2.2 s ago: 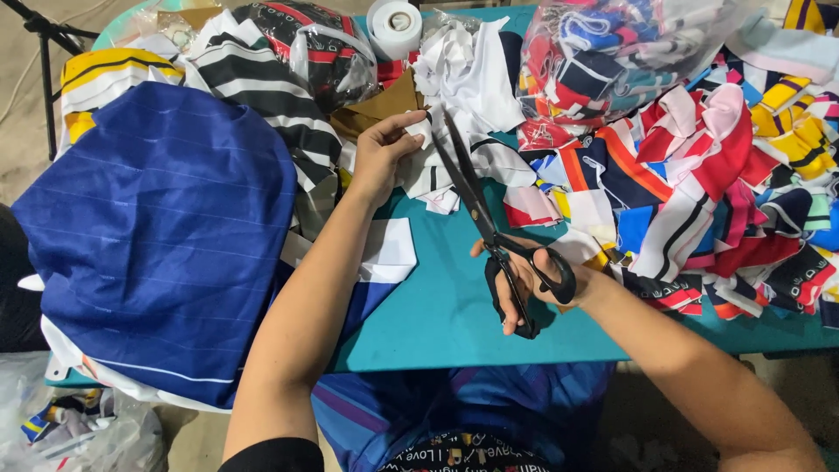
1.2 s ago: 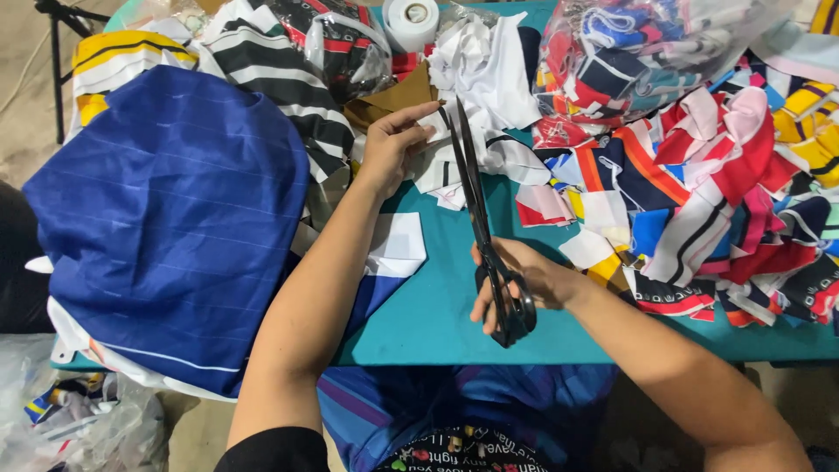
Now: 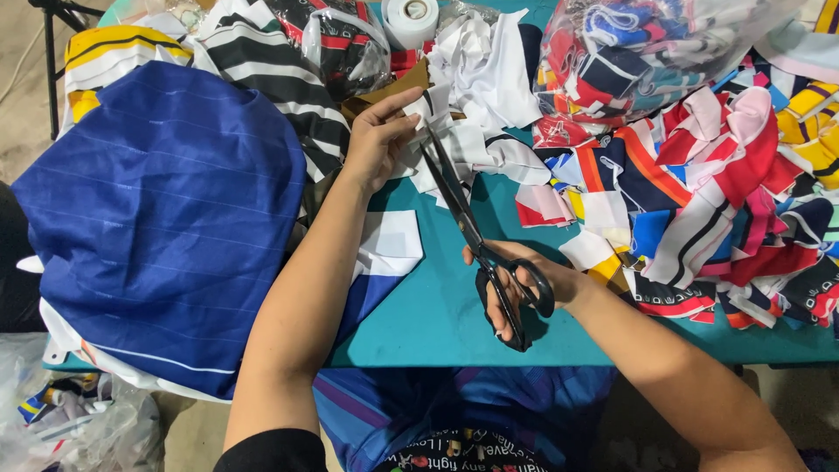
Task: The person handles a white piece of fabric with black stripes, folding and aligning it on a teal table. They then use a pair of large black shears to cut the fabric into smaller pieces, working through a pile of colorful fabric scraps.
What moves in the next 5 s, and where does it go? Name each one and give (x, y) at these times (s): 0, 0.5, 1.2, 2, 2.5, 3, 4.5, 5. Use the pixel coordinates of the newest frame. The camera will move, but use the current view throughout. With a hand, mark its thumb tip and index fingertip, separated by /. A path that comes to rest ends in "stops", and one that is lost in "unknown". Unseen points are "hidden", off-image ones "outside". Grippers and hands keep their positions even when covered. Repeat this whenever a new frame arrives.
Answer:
white fabric piece with black stripes: (437, 136) (434, 142) (450, 139) (453, 138) stops
left hand: (421, 119)/(421, 89) (429, 130)/(431, 94) (442, 151)/(448, 109) (441, 161)/(443, 111) (438, 163)/(442, 110) (437, 165)/(440, 107) (441, 169)/(442, 100) (445, 173)/(443, 99)
right hand: (525, 277)/(470, 268) (522, 279)/(473, 264) (517, 285)/(457, 251) (509, 289)/(452, 244) (503, 292)/(452, 250) (497, 297)/(457, 264) (480, 300)/(462, 261) (475, 295)/(458, 255)

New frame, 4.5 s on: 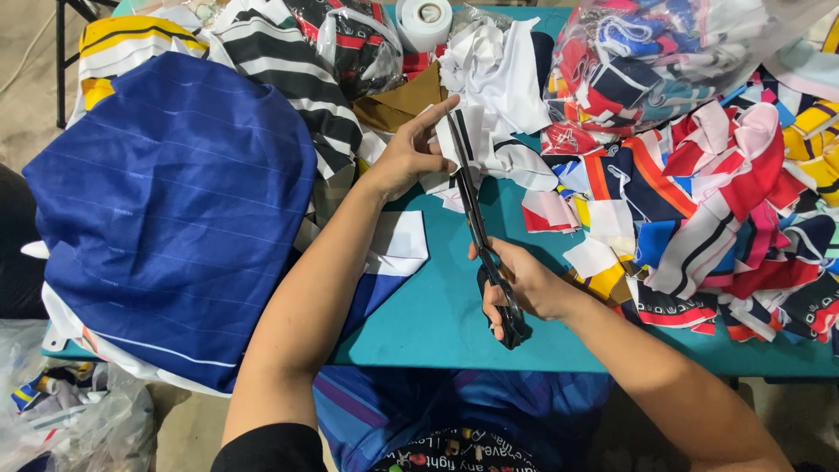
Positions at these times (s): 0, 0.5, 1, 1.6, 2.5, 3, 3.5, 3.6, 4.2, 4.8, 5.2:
left hand: (448, 171)/(452, 103) (452, 175)/(453, 102) (451, 177)/(451, 105) (447, 129)/(447, 95) (458, 162)/(453, 94) (457, 163)/(455, 94) (458, 167)/(455, 93) (458, 168)/(456, 93) (454, 167)/(455, 95) (454, 165)/(457, 95) (439, 128)/(446, 96)
right hand: (484, 302)/(467, 263) (479, 296)/(463, 257) (477, 299)/(464, 261) (483, 304)/(458, 260) (489, 301)/(463, 254) (495, 287)/(469, 261) (492, 290)/(470, 262) (491, 291)/(470, 261) (492, 292)/(469, 263) (478, 292)/(470, 262) (492, 291)/(466, 263)

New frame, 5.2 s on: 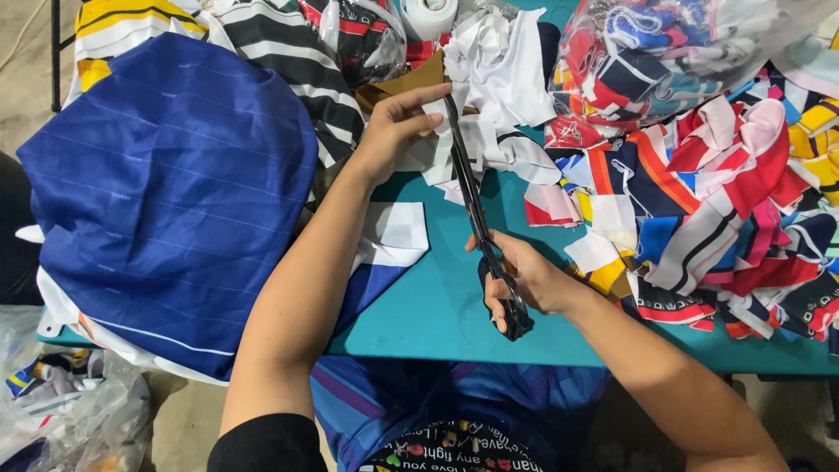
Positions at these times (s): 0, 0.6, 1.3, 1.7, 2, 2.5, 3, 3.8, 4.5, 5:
white fabric piece with black stripes: (454, 135) (457, 128) (466, 127) (465, 127) (465, 126) (466, 126) (469, 127) (454, 130) (457, 127) (466, 123)
left hand: (443, 120)/(451, 86) (448, 140)/(459, 92) (460, 155)/(464, 86) (459, 157)/(462, 85) (460, 159)/(463, 87) (458, 159)/(459, 82) (458, 163)/(461, 82) (448, 112)/(451, 81) (449, 139)/(452, 81) (456, 147)/(458, 78)

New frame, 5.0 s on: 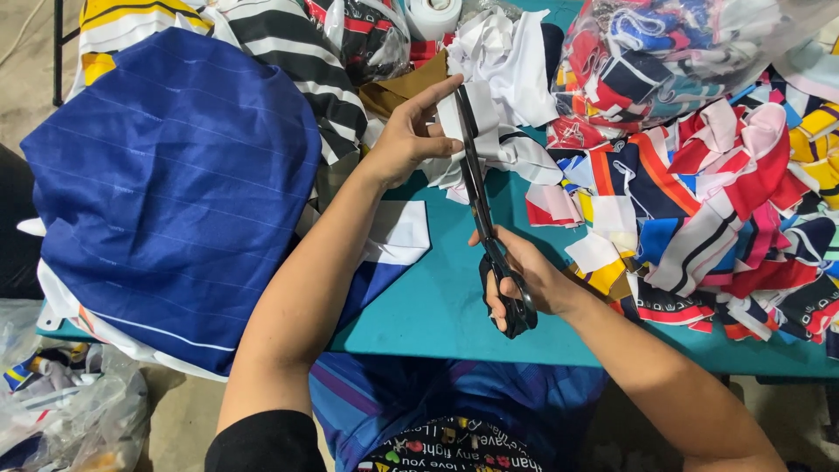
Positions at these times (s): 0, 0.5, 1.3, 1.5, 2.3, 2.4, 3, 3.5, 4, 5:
white fabric piece with black stripes: (469, 123) (470, 124) (472, 126) (474, 127) (474, 128) (474, 128) (461, 139) (457, 135) (470, 129) (471, 129)
left hand: (459, 148)/(463, 79) (461, 154)/(461, 76) (465, 161)/(464, 79) (467, 163)/(465, 80) (469, 167)/(463, 78) (467, 167)/(464, 80) (458, 122)/(465, 81) (450, 134)/(453, 79) (463, 152)/(463, 81) (465, 158)/(463, 78)
right hand: (508, 287)/(471, 251) (505, 287)/(471, 252) (497, 286)/(470, 251) (495, 285)/(470, 251) (488, 282)/(474, 249) (486, 283)/(474, 250) (493, 283)/(471, 247) (499, 287)/(469, 249) (505, 285)/(471, 248) (492, 284)/(471, 247)

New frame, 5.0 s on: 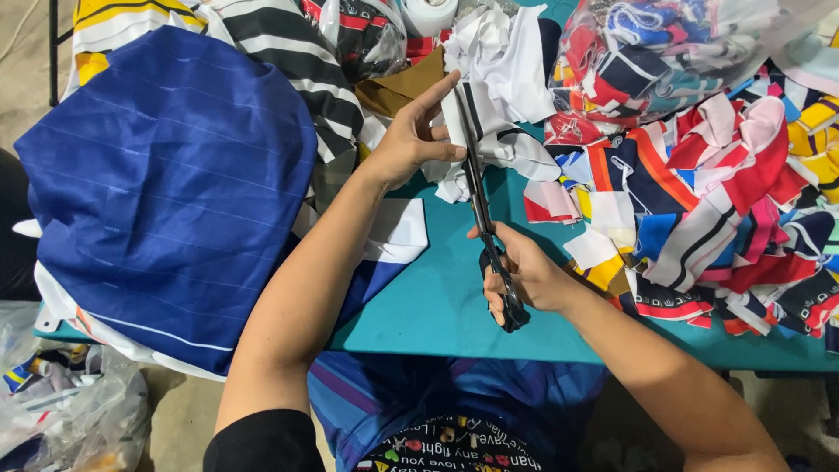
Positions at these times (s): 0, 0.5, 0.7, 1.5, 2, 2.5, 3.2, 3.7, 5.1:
large black shears: (482, 218) (481, 219) (479, 219) (475, 227) (466, 214) (467, 217) (468, 217) (449, 212) (455, 212)
white fabric piece with black stripes: (468, 126) (455, 137) (454, 137) (450, 137) (436, 128) (434, 130) (437, 130) (434, 124) (439, 140)
left hand: (462, 155)/(459, 75) (450, 120)/(457, 81) (450, 122)/(453, 82) (436, 116)/(450, 81) (415, 103)/(426, 65) (421, 104)/(426, 67) (427, 117)/(432, 70) (421, 119)/(427, 66) (426, 118)/(434, 65)
right hand: (490, 281)/(469, 245) (495, 278)/(466, 244) (497, 282)/(461, 241) (495, 293)/(469, 261) (490, 264)/(461, 242) (517, 263)/(456, 241) (492, 283)/(451, 231) (469, 273)/(435, 232) (481, 261)/(437, 228)

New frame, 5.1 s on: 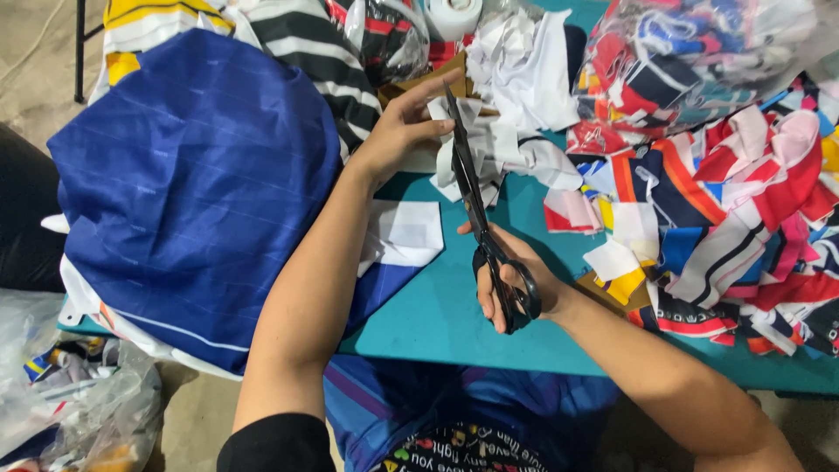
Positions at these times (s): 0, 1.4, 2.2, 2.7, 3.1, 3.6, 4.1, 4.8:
white fabric piece with black stripes: (463, 147) (471, 152) (467, 142) (465, 142) (463, 146) (460, 138) (459, 135) (461, 130)
left hand: (452, 125)/(461, 72) (464, 123)/(468, 108) (452, 107)/(462, 95) (447, 109)/(456, 97) (452, 123)/(454, 106) (439, 117)/(446, 101) (449, 116)/(448, 91) (458, 147)/(448, 80)
right hand: (505, 270)/(459, 235) (513, 251)/(466, 228) (506, 254)/(464, 228) (512, 256)/(465, 226) (502, 253)/(465, 228) (501, 252)/(466, 225) (512, 257)/(467, 226) (516, 263)/(469, 230)

